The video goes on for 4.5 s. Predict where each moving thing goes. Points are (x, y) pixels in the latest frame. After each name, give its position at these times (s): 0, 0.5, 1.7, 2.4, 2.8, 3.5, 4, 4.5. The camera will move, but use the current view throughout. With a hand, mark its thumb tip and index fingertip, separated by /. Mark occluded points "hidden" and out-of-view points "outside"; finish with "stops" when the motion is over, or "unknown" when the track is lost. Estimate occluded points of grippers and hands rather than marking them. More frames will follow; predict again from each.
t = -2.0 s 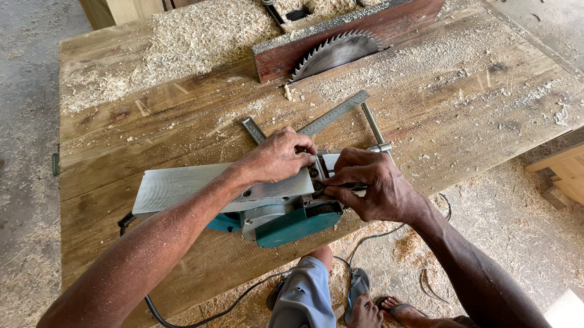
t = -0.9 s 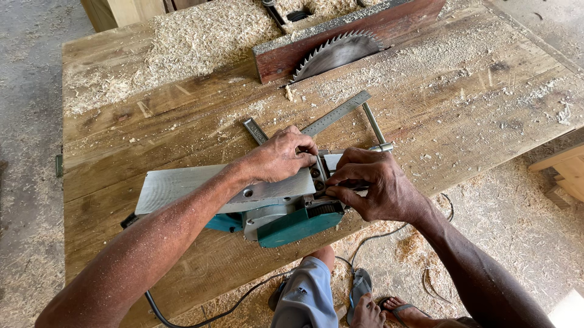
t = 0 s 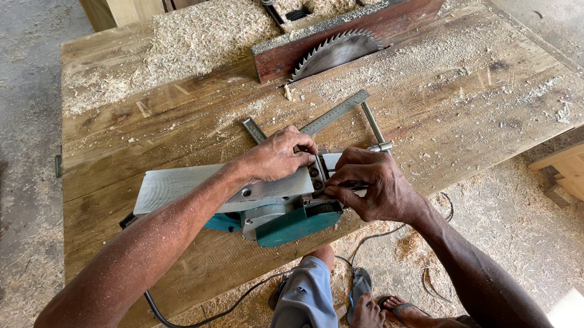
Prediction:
right hand: (331, 194)/(331, 186) (330, 193)/(329, 185) (323, 173)/(322, 169) (319, 168)/(320, 167) (319, 168)/(314, 167) (321, 169)/(320, 166) (323, 184)/(327, 180) (327, 176)/(327, 175)

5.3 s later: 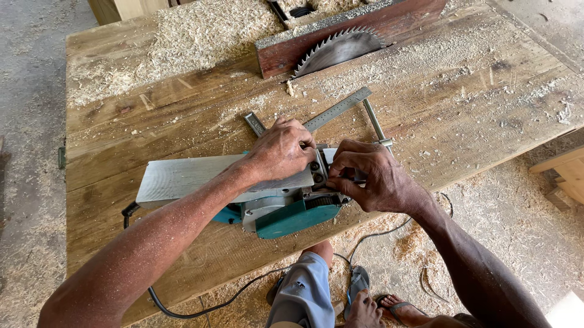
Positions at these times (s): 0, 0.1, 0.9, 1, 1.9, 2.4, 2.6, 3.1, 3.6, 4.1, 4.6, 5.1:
left hand: (310, 157)/(307, 154) (312, 155)/(311, 153) (313, 156)/(312, 155) (313, 156)/(312, 155) (319, 157)/(315, 156) (317, 156)/(314, 155) (317, 157)/(315, 156) (318, 157)/(316, 157) (315, 156)/(315, 154) (322, 153)/(318, 150) (322, 129)/(322, 123) (331, 152)/(326, 151)
right hand: (331, 186)/(337, 178) (330, 186)/(336, 178) (332, 188)/(334, 181) (332, 187)/(333, 181) (331, 189)/(329, 182) (330, 190)/(329, 183) (332, 191)/(331, 185) (332, 192)/(332, 186) (331, 183)/(332, 179) (334, 155)/(328, 155) (323, 130)/(321, 122) (331, 153)/(328, 147)

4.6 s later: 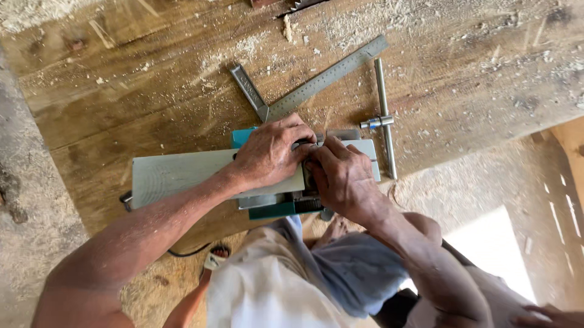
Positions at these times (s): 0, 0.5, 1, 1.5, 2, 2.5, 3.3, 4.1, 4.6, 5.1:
left hand: (309, 152)/(309, 143) (317, 159)/(312, 154) (316, 158)/(313, 154) (317, 162)/(314, 161) (317, 167)/(316, 163) (317, 168)/(314, 164) (318, 168)/(317, 163) (319, 169)/(318, 165) stops
right hand: (310, 163)/(309, 154) (317, 170)/(315, 163) (328, 191)/(336, 177) (329, 191)/(332, 182) (327, 196)/(328, 186) (329, 196)/(330, 186) (330, 196)/(331, 187) (331, 197)/(331, 188) stops

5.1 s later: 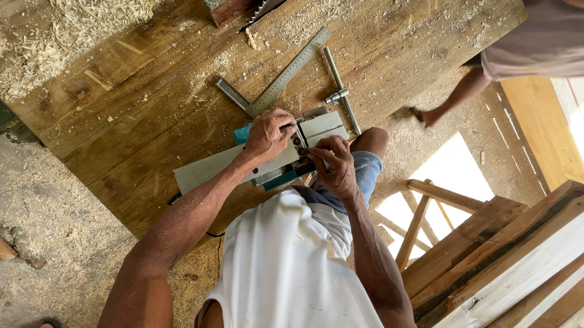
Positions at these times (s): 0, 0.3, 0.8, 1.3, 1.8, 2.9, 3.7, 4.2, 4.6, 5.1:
right hand: (310, 156)/(309, 149) (310, 156)/(309, 149) (310, 157)/(310, 150) (310, 157)/(309, 151) (311, 158)/(310, 150) (314, 154)/(307, 147) (299, 145)/(305, 147) (297, 147)/(302, 148) (300, 141)/(301, 139) (298, 137)/(304, 137)

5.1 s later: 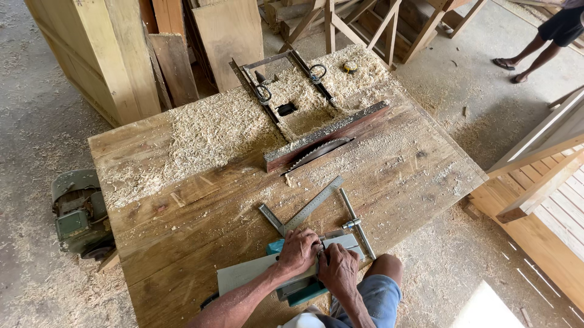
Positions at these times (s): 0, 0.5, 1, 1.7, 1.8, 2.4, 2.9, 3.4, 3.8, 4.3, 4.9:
left hand: (320, 247)/(316, 245) (313, 249)/(321, 245) (315, 240)/(314, 237) (306, 237)/(316, 237) (305, 238)/(314, 237) (310, 236)/(314, 236) (320, 221)/(327, 227) (305, 232)/(311, 227) (316, 229)/(320, 224) (319, 245)/(321, 229) (321, 245)/(325, 231)
right hand: (321, 254)/(327, 255) (317, 254)/(325, 259) (320, 250)/(326, 252) (319, 249)/(325, 251) (318, 251)/(322, 253) (320, 252)/(323, 253) (327, 241)/(331, 242) (322, 235)/(323, 234) (323, 237)/(327, 237) (319, 240)/(328, 233) (340, 231)/(342, 230)

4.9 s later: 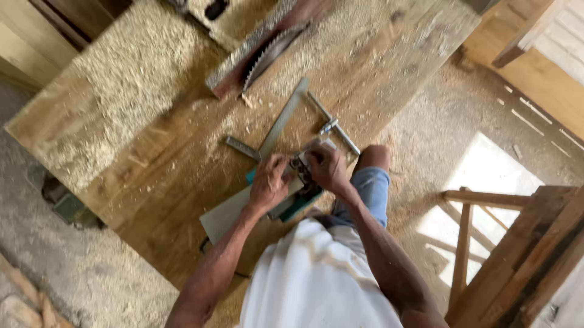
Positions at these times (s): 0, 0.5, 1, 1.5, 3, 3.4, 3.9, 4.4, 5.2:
metal try square: (276, 130) (276, 130) (276, 130) (276, 130) (273, 134) (267, 138) (269, 162) (269, 179) (258, 186)
left hand: (292, 175)/(292, 159) (297, 166)/(291, 164) (286, 164)/(292, 163) (283, 164)/(287, 162) (269, 143)/(262, 140) (253, 164)/(249, 158) (243, 186)/(253, 166) (248, 198)/(255, 179) (248, 203)/(236, 187)
right hand: (308, 154)/(309, 151) (306, 176)/(306, 172) (311, 179)/(308, 175) (298, 177)/(302, 175) (313, 173)/(314, 171) (321, 170)/(320, 166) (327, 150)/(326, 146) (301, 154)/(303, 155) (307, 153)/(306, 153)

